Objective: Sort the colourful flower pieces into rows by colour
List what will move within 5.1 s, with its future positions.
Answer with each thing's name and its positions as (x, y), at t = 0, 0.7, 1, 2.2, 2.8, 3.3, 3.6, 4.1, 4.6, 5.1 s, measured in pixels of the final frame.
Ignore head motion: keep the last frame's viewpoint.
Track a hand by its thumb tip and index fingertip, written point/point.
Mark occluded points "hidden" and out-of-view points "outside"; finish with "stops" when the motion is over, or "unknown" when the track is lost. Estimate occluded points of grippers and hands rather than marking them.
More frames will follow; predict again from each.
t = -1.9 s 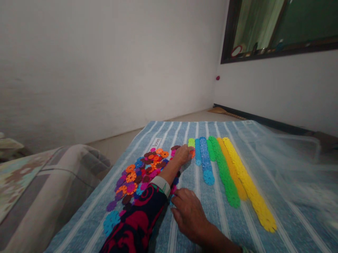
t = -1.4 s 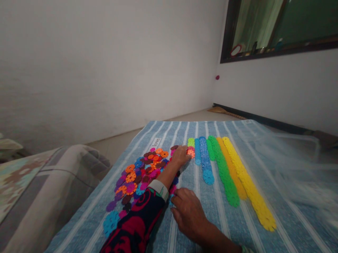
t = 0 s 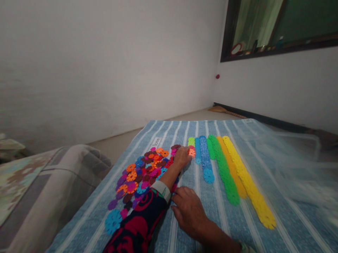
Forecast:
left hand: (189, 156)/(190, 154) (160, 164)/(161, 166) (152, 169)/(154, 169) (160, 179)/(163, 178) (166, 184)/(169, 180) (165, 184)/(167, 181) (164, 183)/(167, 181) (163, 183)/(165, 181) (164, 187)/(168, 180) (161, 185)/(161, 182)

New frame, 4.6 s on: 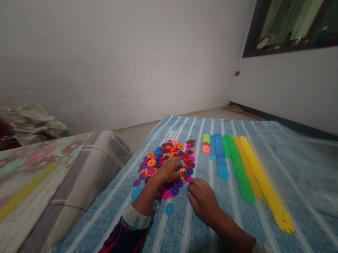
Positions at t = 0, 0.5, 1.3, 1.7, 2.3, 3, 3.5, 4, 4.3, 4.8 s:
orange flower piece: (182, 172) (182, 172) (182, 172) (182, 172) (182, 172) (182, 172) (182, 188) (182, 188) (183, 187) (185, 185)
left hand: (179, 174)/(182, 169) (176, 172)/(176, 169) (174, 170)/(171, 169) (172, 175)/(169, 175) (179, 177)/(177, 179) (178, 179)/(177, 182) (177, 183)/(178, 183) (177, 184)/(177, 184) (180, 184)/(178, 182) (184, 183)/(180, 180)
right hand: (190, 195)/(187, 192) (190, 195)/(187, 193) (190, 194)/(186, 191) (180, 198)/(178, 182) (182, 194)/(183, 179) (183, 194)/(183, 181) (183, 194)/(183, 180) (184, 193)/(183, 181) stops

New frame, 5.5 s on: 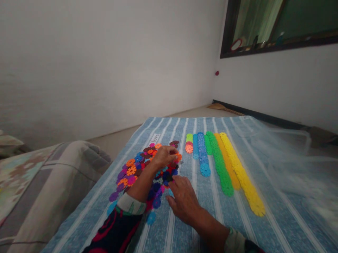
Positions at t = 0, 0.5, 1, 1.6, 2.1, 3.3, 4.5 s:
orange flower piece: (178, 157) (189, 148) (189, 149) stops
left hand: (176, 157)/(177, 157) (186, 151)/(189, 149) (185, 148)/(189, 147) (183, 153)/(185, 154) (157, 168)/(159, 169) (153, 179)/(152, 180) (158, 174)/(155, 173)

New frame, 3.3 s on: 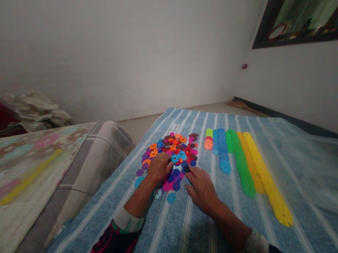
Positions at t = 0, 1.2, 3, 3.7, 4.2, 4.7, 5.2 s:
left hand: (172, 163)/(171, 164) (176, 160)/(173, 158) (178, 155)/(183, 151) (178, 155)/(183, 152) (178, 156)/(182, 153) (179, 156)/(181, 153) (181, 161)/(177, 160)
right hand: (188, 186)/(185, 176) (189, 183)/(187, 172) (191, 181)/(188, 170) (190, 180)/(187, 171) (189, 180)/(188, 171) (189, 179)/(188, 170) (192, 173)/(191, 166)

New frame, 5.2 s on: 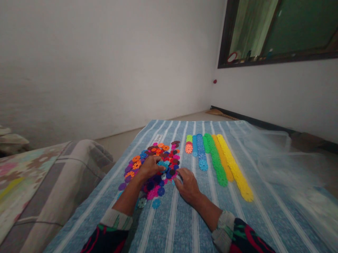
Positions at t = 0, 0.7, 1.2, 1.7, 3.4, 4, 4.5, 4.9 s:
light blue flower piece: (162, 165) (170, 176) (172, 180) (176, 179) stops
left hand: (165, 169)/(161, 169) (175, 180)/(171, 180) (176, 183)/(175, 184) (177, 180)/(178, 178) unknown
right hand: (176, 179)/(174, 172) (178, 179)/(173, 175) (176, 180)/(172, 178) (180, 177)/(175, 177) stops

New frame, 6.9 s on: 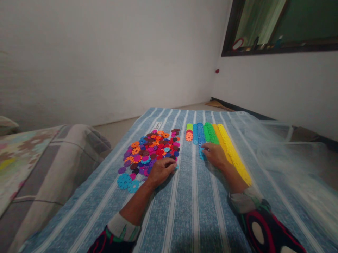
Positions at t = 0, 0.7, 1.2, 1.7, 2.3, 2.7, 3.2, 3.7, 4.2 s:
left hand: (176, 166)/(177, 167) (155, 156)/(156, 157) (161, 167)/(163, 164) (154, 168)/(156, 160) (151, 167)/(151, 165) (144, 161)/(141, 162) (138, 161)/(137, 161) (142, 161)/(142, 161) (140, 161)/(141, 161)
right hand: (203, 151)/(200, 149) (186, 166)/(184, 167) stops

